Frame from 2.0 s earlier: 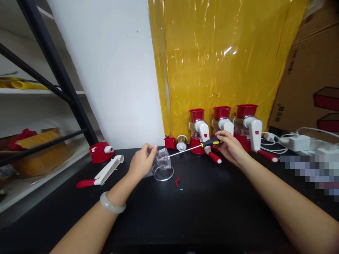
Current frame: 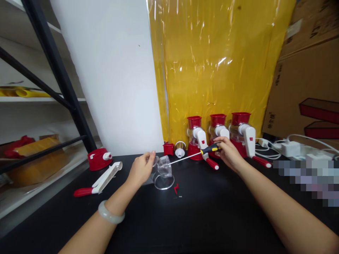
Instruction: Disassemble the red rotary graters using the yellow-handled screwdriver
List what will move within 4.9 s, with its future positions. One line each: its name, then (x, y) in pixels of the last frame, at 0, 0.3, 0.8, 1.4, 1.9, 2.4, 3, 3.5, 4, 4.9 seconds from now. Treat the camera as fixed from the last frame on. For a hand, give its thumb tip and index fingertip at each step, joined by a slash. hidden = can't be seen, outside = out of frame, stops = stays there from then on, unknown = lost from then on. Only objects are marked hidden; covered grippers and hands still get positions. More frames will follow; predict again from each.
yellow and black screwdriver: (202, 152) (207, 148) (210, 149) stops
clear plastic grater housing: (163, 171) (167, 169) (169, 168) stops
left hand: (155, 152)/(156, 160) (164, 163)/(163, 154) (167, 167)/(166, 152) stops
right hand: (216, 144)/(216, 142) (224, 134)/(220, 139) (228, 140)/(230, 143) (228, 140)/(225, 143) (228, 142)/(227, 144) (230, 140)/(225, 143) (231, 138)/(224, 143) (229, 139)/(226, 144) (228, 139)/(225, 143) (224, 140)/(224, 144)

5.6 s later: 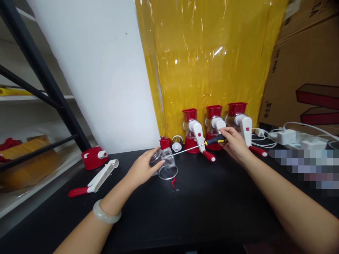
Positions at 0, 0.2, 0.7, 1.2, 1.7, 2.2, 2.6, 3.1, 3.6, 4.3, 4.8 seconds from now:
right hand: (221, 131)/(222, 132) (229, 130)/(225, 131) (225, 134)/(224, 132) (221, 134)/(223, 132) (221, 133)/(222, 134) (218, 131)/(219, 136) (222, 129)/(219, 135) (223, 128)/(220, 135) (221, 132)/(220, 135) (223, 134)/(222, 130) (219, 142)/(219, 134)

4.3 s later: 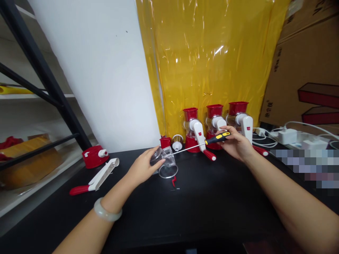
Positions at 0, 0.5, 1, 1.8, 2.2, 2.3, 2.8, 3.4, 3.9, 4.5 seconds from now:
right hand: (224, 134)/(223, 129) (220, 141)/(219, 134) (219, 136)/(220, 133) (221, 136)/(221, 131) (219, 132)/(217, 136) (221, 136)/(220, 136) (216, 134)/(219, 136) (222, 135)/(220, 133) (222, 131)/(224, 132) (218, 131)/(220, 136)

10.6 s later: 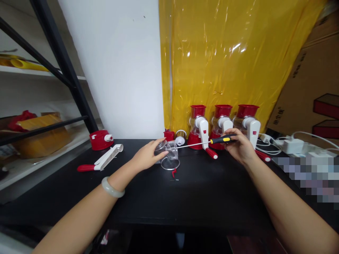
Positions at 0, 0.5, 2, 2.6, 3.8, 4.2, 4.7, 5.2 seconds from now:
right hand: (230, 137)/(229, 133) (232, 143)/(230, 134) (233, 128)/(224, 136) (231, 129)/(225, 135) (231, 129)/(225, 134) (233, 131)/(228, 132) (235, 131)/(228, 132) (226, 134)/(227, 132)

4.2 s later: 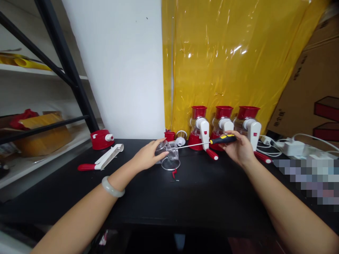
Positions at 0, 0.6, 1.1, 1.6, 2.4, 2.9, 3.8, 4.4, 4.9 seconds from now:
right hand: (234, 132)/(229, 134) (236, 133)/(229, 133) (227, 135)/(228, 133) (236, 128)/(226, 135) (234, 130)/(228, 132) (234, 130)/(227, 136) (233, 130)/(226, 133) (229, 133)/(228, 134) (226, 134)/(227, 131)

